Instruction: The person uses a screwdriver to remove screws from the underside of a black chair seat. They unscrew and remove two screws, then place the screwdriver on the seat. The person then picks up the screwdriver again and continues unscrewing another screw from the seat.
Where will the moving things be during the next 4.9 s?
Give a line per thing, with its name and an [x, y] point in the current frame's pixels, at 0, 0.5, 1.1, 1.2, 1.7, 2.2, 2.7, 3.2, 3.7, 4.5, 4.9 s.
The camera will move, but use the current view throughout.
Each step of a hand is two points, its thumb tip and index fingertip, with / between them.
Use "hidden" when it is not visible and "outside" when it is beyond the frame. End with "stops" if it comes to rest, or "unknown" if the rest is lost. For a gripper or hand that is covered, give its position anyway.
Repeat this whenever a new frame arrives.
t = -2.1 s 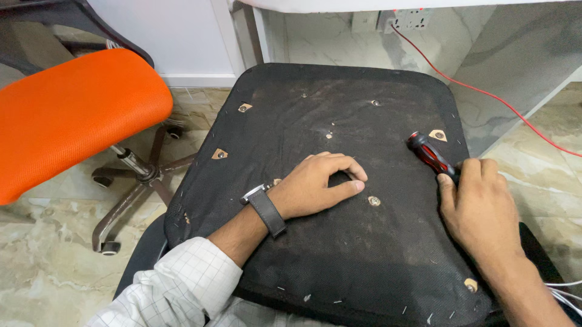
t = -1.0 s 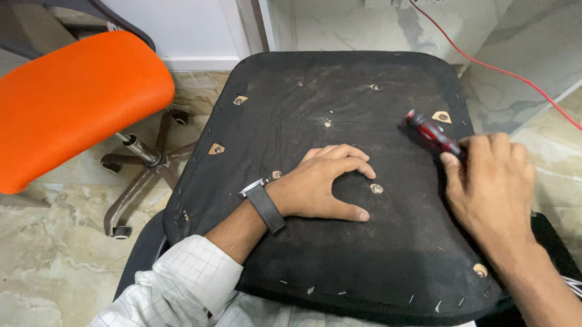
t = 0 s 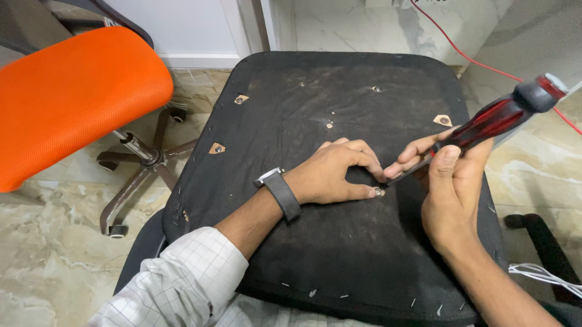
red and black screwdriver: [467, 135] [417, 137] [423, 132] [419, 132] [423, 133] [420, 132] [382, 133] [400, 132] [384, 128] [394, 130] [384, 137]
left hand: [374, 197]/[380, 183] [376, 196]/[376, 184] [377, 187]/[375, 173] [367, 185]/[377, 172] [374, 173]/[376, 171] [379, 180]/[384, 167] [390, 169]/[387, 159] [389, 164]/[392, 161] [382, 165]/[376, 164] [384, 161]/[385, 147] [385, 155]/[383, 128]
right hand: [447, 148]/[446, 138] [391, 169]/[395, 148] [395, 169]/[379, 163] [393, 169]/[381, 169] [392, 171]/[377, 169] [388, 175]/[384, 173] [377, 185]/[383, 182] [380, 183]/[386, 182] [381, 185]/[380, 166] [389, 177]/[374, 175] [380, 184]/[383, 184]

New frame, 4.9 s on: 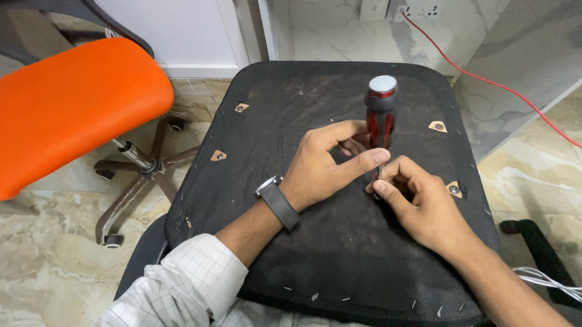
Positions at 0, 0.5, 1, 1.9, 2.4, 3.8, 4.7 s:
red and black screwdriver: [380, 140] [378, 136] [378, 134] [345, 149] [330, 152] [448, 130] [426, 140]
left hand: [381, 158]/[378, 131] [378, 147]/[377, 131] [382, 156]/[374, 140] [376, 154]/[376, 141] [365, 135]/[369, 131] [377, 205]/[379, 187] [378, 200]/[377, 191]
right hand: [377, 186]/[380, 186] [376, 185]/[377, 187] [378, 183]/[370, 185] [370, 188]/[367, 187] [366, 193]/[366, 184] [403, 163]/[397, 173] [385, 177]/[393, 174]

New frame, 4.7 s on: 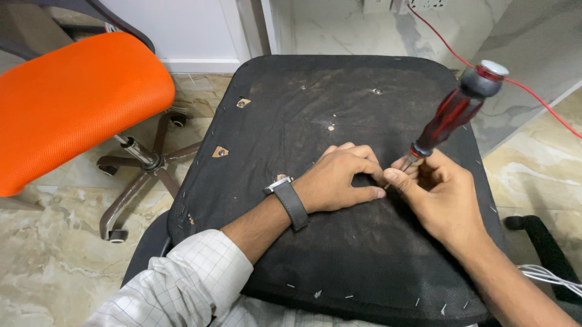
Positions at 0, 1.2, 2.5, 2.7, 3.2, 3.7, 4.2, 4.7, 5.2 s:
red and black screwdriver: [431, 136] [410, 151] [424, 139] [426, 143] [417, 140] [409, 141] [424, 136] [419, 137] [416, 129]
right hand: [389, 174]/[397, 171] [388, 179]/[393, 170] [401, 171]/[388, 169] [397, 173]/[398, 169] [399, 171]/[398, 165] [395, 176]/[391, 176] [402, 172]/[393, 169] [395, 174]/[398, 171] [393, 173]/[386, 169]

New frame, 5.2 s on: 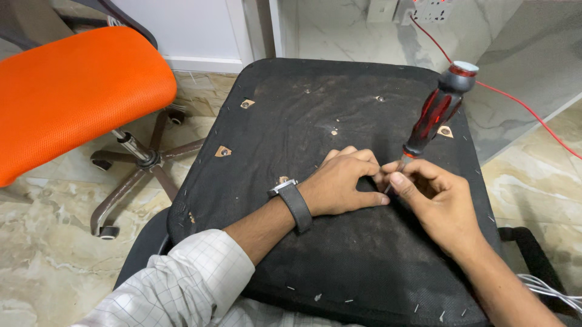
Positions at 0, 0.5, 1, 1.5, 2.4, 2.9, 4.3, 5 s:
red and black screwdriver: [420, 137] [419, 138] [424, 151] [415, 141] [422, 142] [436, 146] [428, 151] [420, 147]
left hand: [387, 205]/[381, 191] [388, 206]/[380, 189] [387, 206]/[377, 192] [388, 204]/[376, 191] [390, 204]/[387, 160] [394, 206]/[400, 177] [388, 207]/[383, 190] [388, 206]/[385, 187]
right hand: [396, 179]/[388, 176] [397, 176]/[388, 179] [393, 182]/[406, 187] [396, 178]/[398, 179] [399, 177]/[402, 175] [401, 177]/[405, 176] [402, 180]/[397, 172] [394, 180]/[400, 179]

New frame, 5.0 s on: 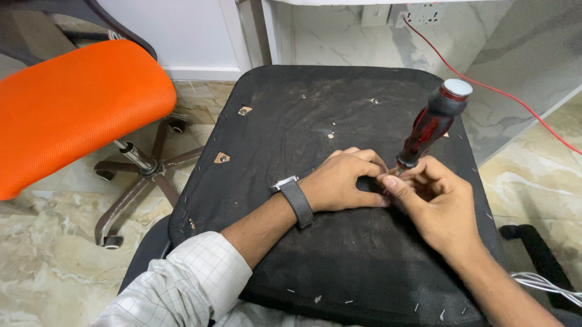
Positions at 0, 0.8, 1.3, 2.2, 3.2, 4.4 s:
red and black screwdriver: [415, 146] [407, 151] [420, 143] [412, 143] [413, 139] [396, 152]

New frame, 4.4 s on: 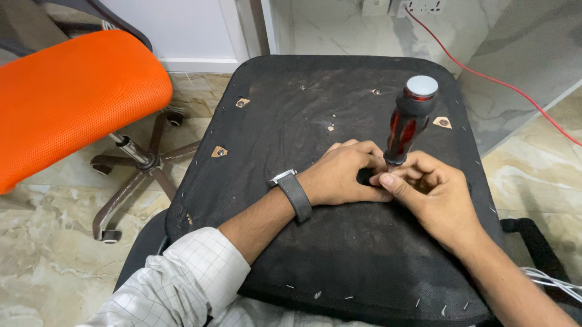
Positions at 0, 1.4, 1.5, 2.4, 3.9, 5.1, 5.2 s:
red and black screwdriver: [398, 144] [410, 134] [416, 137] [421, 129] [417, 134] [399, 143] [397, 141]
right hand: [389, 179]/[390, 179] [394, 173]/[393, 171] [392, 174]/[395, 171] [400, 167]/[386, 167] [397, 171]/[383, 168] [390, 178]/[388, 174] [390, 177]/[389, 175]

